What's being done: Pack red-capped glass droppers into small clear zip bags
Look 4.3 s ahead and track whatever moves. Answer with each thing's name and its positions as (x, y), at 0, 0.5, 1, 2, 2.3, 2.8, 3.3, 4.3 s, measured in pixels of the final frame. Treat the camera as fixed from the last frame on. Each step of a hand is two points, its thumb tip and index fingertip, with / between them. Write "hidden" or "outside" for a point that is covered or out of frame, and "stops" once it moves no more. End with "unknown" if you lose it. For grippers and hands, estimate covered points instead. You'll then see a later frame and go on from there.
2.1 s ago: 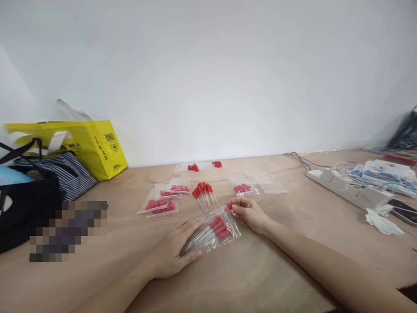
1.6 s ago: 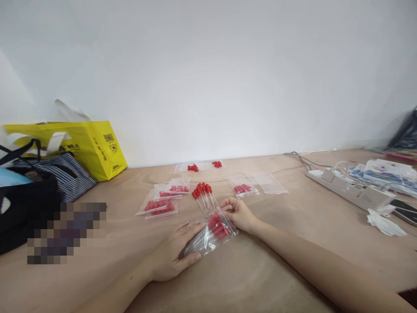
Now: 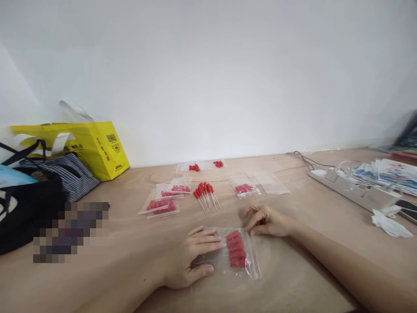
clear zip bag of droppers: (231, 252) (251, 221) (233, 199) (228, 195) (228, 194) (228, 194) (229, 192) (239, 184)
left hand: (213, 272)/(226, 247) (239, 230)/(245, 226) (230, 219)/(232, 209) (223, 205)/(223, 208) (233, 205)/(233, 209) (224, 202)/(225, 205) (217, 208)/(220, 203) (200, 234)/(204, 237)
right hand: (252, 235)/(245, 233) (274, 224)/(279, 229) (249, 208)/(248, 212) (243, 204)/(243, 209) (239, 206)/(239, 208) (243, 204)/(239, 206) (242, 199)/(240, 201) (278, 186)/(282, 186)

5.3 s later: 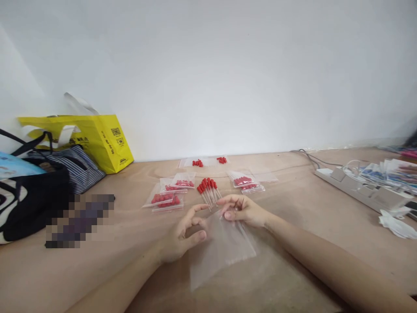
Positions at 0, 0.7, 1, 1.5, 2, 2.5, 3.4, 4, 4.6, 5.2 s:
clear zip bag: (220, 248) (213, 227) (210, 229) (212, 228) (210, 225) (210, 225) (211, 225) (211, 230) stops
red-capped glass dropper: hidden hidden hidden hidden (216, 190) (218, 197) (223, 214) (213, 230) stops
red-capped glass dropper: hidden hidden hidden hidden hidden hidden hidden hidden (215, 191) (236, 189)
left hand: (205, 231)/(207, 208) (216, 244)/(222, 221) (213, 245)/(218, 222) (212, 240)/(212, 208) (210, 239)/(211, 209) (209, 240)/(210, 209) (209, 238)/(210, 206) (201, 243)/(206, 213) (202, 245)/(206, 215) (203, 245)/(207, 216)
right hand: (225, 222)/(216, 210) (229, 211)/(237, 222) (227, 228)/(226, 227) (232, 261)/(217, 240) (213, 183)/(216, 184) unknown

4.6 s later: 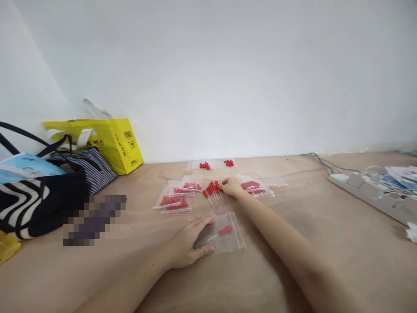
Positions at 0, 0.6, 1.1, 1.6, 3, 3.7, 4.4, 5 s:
red-capped glass dropper: (223, 193) (245, 192) (246, 211) (227, 235) (218, 235) (218, 233) hidden hidden
red-capped glass dropper: hidden hidden hidden hidden (237, 190) (245, 215) (225, 233) (221, 236)
right hand: (220, 187)/(221, 189) (249, 173)/(246, 175) (252, 195)/(252, 200) (238, 234)/(237, 231) (239, 172)/(239, 175) (251, 201)/(253, 206) (235, 234)/(238, 226) (220, 188)/(222, 186)

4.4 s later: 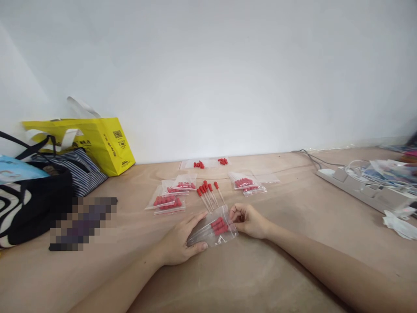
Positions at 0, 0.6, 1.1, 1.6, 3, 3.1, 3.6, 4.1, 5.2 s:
red-capped glass dropper: (218, 191) (217, 187) (242, 196) (236, 203) (216, 227) (216, 226) hidden hidden hidden
red-capped glass dropper: hidden hidden (213, 193) (213, 193) (213, 193) (213, 193) (210, 188) hidden (242, 205)
left hand: (204, 244)/(207, 214) (205, 246)/(208, 215) (204, 245)/(207, 214) (205, 244)/(207, 214) (207, 248)/(212, 217) (208, 248)/(212, 217) (209, 249)/(219, 229) (210, 251)/(221, 233) (206, 246)/(211, 213)
right hand: (229, 231)/(232, 223) (214, 187)/(216, 185) (242, 176)/(244, 175) (240, 191)/(247, 194) (225, 218)/(228, 222) (226, 218)/(228, 226) (205, 194)/(206, 195) (199, 195)/(199, 192) (243, 199)/(244, 198)

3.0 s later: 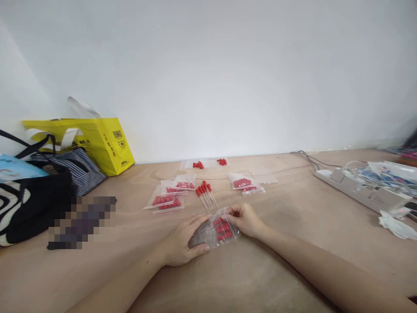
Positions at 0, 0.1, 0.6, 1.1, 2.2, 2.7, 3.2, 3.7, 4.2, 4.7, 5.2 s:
red-capped glass dropper: (211, 193) (211, 193) (209, 188) hidden (240, 205) (224, 218) (216, 222) hidden hidden hidden hidden
bunch of red-capped droppers: (205, 194) (205, 194) (205, 194) (205, 194) (205, 194) (205, 194) (205, 194) (205, 194) (205, 194) (207, 190) (214, 181)
left hand: (206, 247)/(210, 217) (206, 248)/(210, 217) (207, 249)/(217, 229) (208, 250)/(219, 233) (205, 246)/(209, 213) (205, 246)/(209, 213) (205, 244)/(210, 213) (205, 245)/(210, 214) (206, 245)/(211, 214) (204, 245)/(213, 222) (192, 229)/(209, 226)
right hand: (223, 218)/(226, 222) (225, 218)/(226, 225) (204, 194)/(205, 195) (198, 195)/(198, 192) (241, 199)/(242, 198) (228, 220)/(232, 217) (223, 218)/(221, 223) (225, 226)/(222, 224) (224, 227)/(221, 221) (210, 195)/(210, 189) (215, 189)/(211, 184)

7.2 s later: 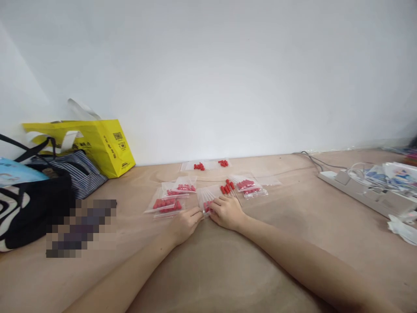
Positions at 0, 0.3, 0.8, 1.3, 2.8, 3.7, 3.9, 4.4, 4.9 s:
clear zip bag: (209, 201) (212, 201) (211, 202) (212, 202) (209, 201) (211, 204) (210, 202) (206, 193) (186, 186)
empty clear zip bag: (269, 180) (269, 180) (269, 180) (269, 180) (269, 180) (269, 180) (268, 179) (273, 177) (235, 184)
left hand: (204, 216)/(204, 221) (202, 215)/(205, 215) (201, 214)/(203, 217) (203, 214)/(204, 217) (203, 210)/(201, 215) (213, 214)/(214, 203) (213, 209)/(215, 207) (206, 194)/(208, 200) (190, 184)/(191, 190)
right hand: (210, 213)/(211, 210) (227, 216)/(226, 209) (228, 207)/(229, 212) (226, 209)/(228, 211) (219, 209)/(224, 213) (263, 184)/(263, 179) (263, 183)/(263, 183) (279, 175)/(278, 176) (240, 204)/(236, 206)

